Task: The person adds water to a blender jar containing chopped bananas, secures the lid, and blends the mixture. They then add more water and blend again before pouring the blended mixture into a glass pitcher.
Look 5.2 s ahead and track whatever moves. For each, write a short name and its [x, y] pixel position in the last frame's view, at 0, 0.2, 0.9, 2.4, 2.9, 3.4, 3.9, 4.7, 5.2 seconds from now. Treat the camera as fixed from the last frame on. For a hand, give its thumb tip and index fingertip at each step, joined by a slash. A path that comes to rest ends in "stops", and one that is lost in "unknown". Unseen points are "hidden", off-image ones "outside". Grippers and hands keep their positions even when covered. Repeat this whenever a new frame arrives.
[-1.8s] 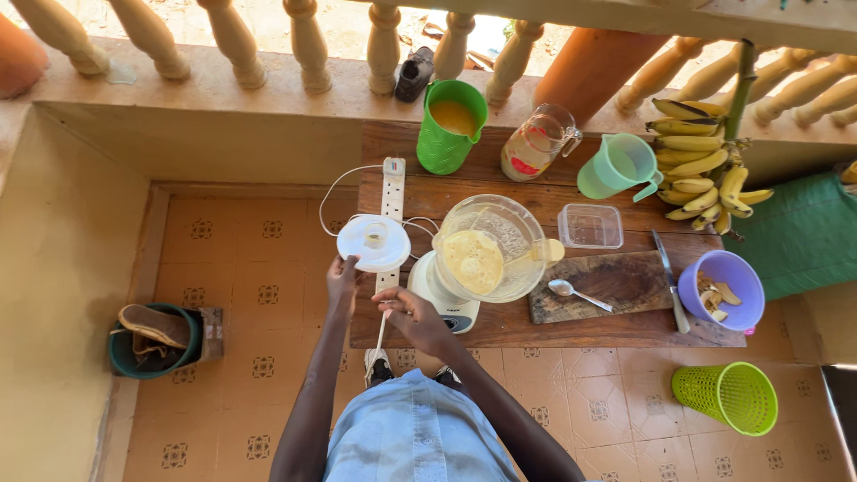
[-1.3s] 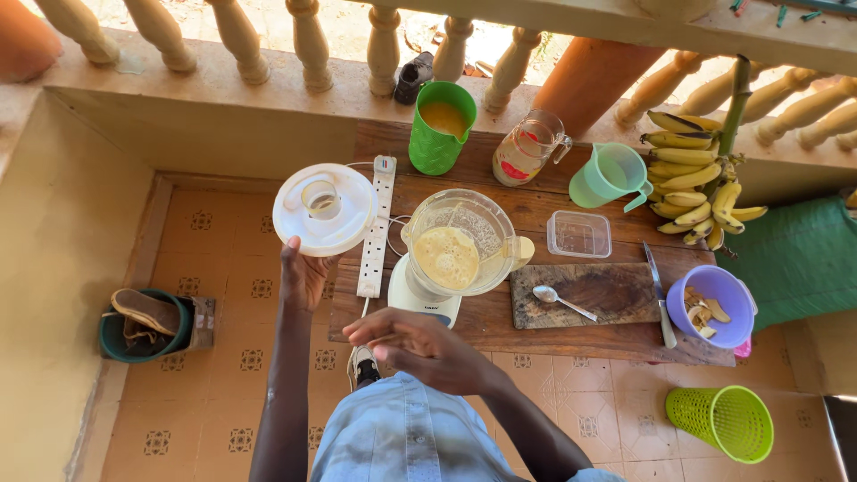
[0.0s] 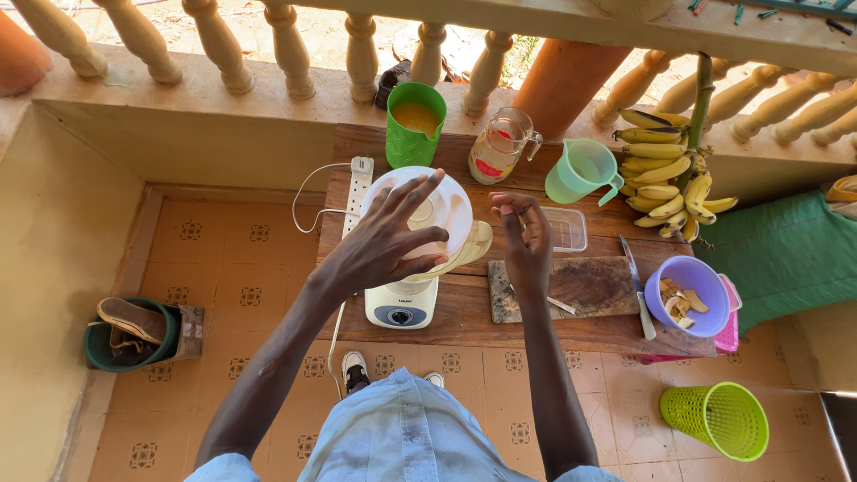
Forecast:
left hand: [447, 266]/[443, 241] [449, 272]/[445, 246] [450, 275]/[450, 249] [409, 317]/[395, 318] [408, 317]/[399, 314] [404, 320]/[402, 318] [388, 294]/[386, 288] [413, 244]/[404, 214] [412, 244]/[411, 223]
right hand: [504, 205]/[497, 200] [499, 209]/[492, 203] [480, 210]/[472, 203] [427, 231]/[417, 209] [422, 230]/[423, 204] [418, 231]/[412, 195] stops

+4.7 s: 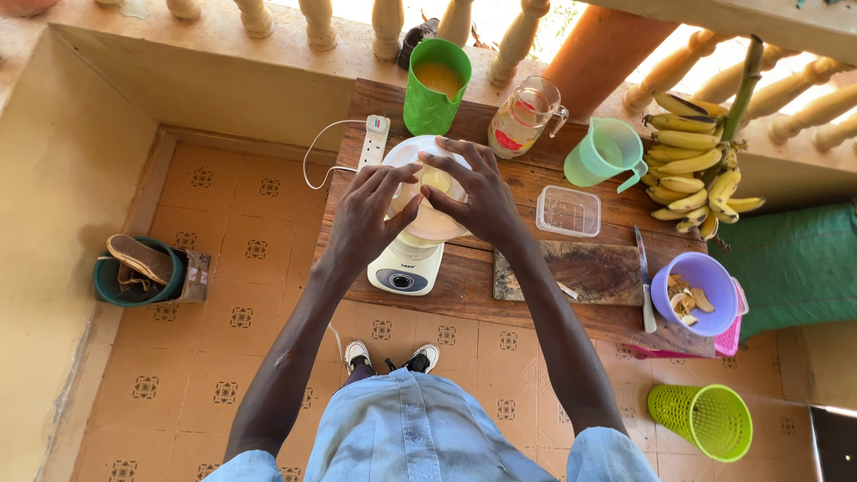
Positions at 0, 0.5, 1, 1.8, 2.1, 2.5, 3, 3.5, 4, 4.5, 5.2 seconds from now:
white round blender lid: [430, 187] [432, 176] [425, 158] [442, 135] [442, 133] [436, 139] [441, 117] [396, 37] [291, 113] [346, 187] [357, 183]
left hand: [421, 201]/[415, 169] [419, 201]/[421, 179] [422, 197]/[421, 187] [443, 201]/[419, 196] [445, 199]/[420, 193] [473, 222]/[423, 173] [458, 216]/[418, 154] [397, 172]/[359, 115] [295, 185]/[241, 147] [360, 224]/[318, 202] [338, 230]/[324, 206]
right hand: [422, 193]/[422, 156] [427, 190]/[426, 157] [442, 183]/[440, 164] [498, 211]/[481, 205] [466, 249]/[464, 222] [464, 240]/[462, 223] stops

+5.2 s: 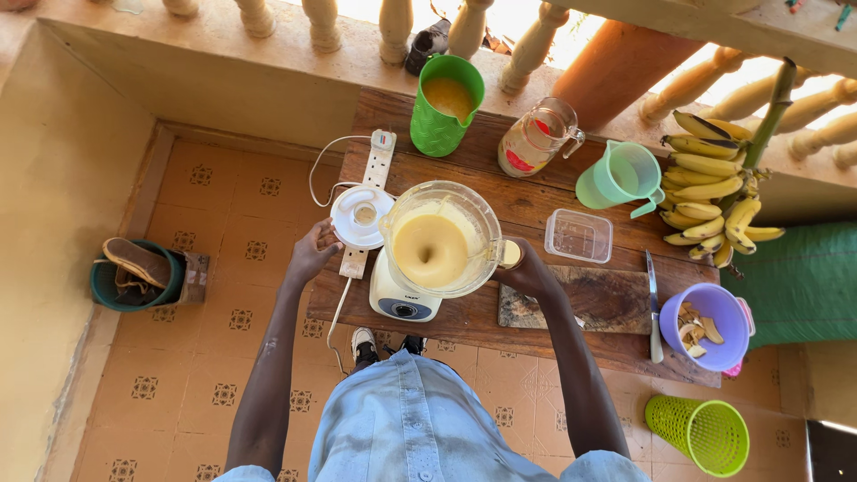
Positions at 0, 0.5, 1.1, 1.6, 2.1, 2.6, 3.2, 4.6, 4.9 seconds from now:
left hand: [342, 245]/[326, 218] [386, 288]/[365, 191] [410, 273]/[391, 196] [410, 273]/[391, 199] [408, 278]/[390, 203] [408, 275]/[391, 207] stops
right hand: [479, 272]/[474, 254] [480, 273]/[475, 254] [495, 268]/[485, 224] [508, 231]/[491, 222] [509, 236]/[509, 197] [508, 236]/[501, 199] stops

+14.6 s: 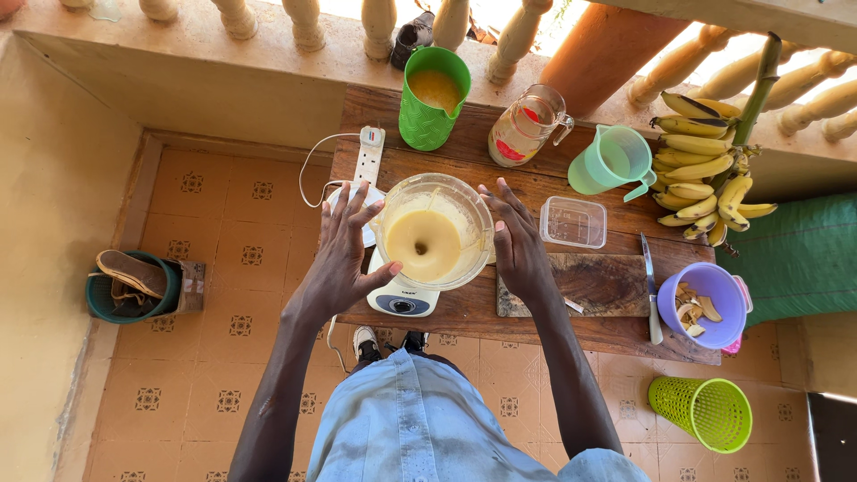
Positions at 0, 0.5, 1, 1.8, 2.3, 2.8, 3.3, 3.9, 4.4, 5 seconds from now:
left hand: [403, 267]/[380, 201] [403, 264]/[379, 198] [398, 269]/[372, 196] [403, 268]/[380, 197] [380, 276]/[361, 257] [400, 310]/[394, 303] [399, 313]/[404, 304] [405, 309]/[397, 307] [403, 305]/[394, 306] [414, 284]/[400, 281]
right hand: [500, 221]/[484, 194] [500, 220]/[486, 201] [500, 216]/[484, 205] [500, 223]/[489, 191] [500, 221]/[485, 199] [500, 216]/[484, 196] [499, 218]/[483, 196] [497, 218]/[481, 196] [496, 218]/[481, 196] [506, 219]/[497, 235]

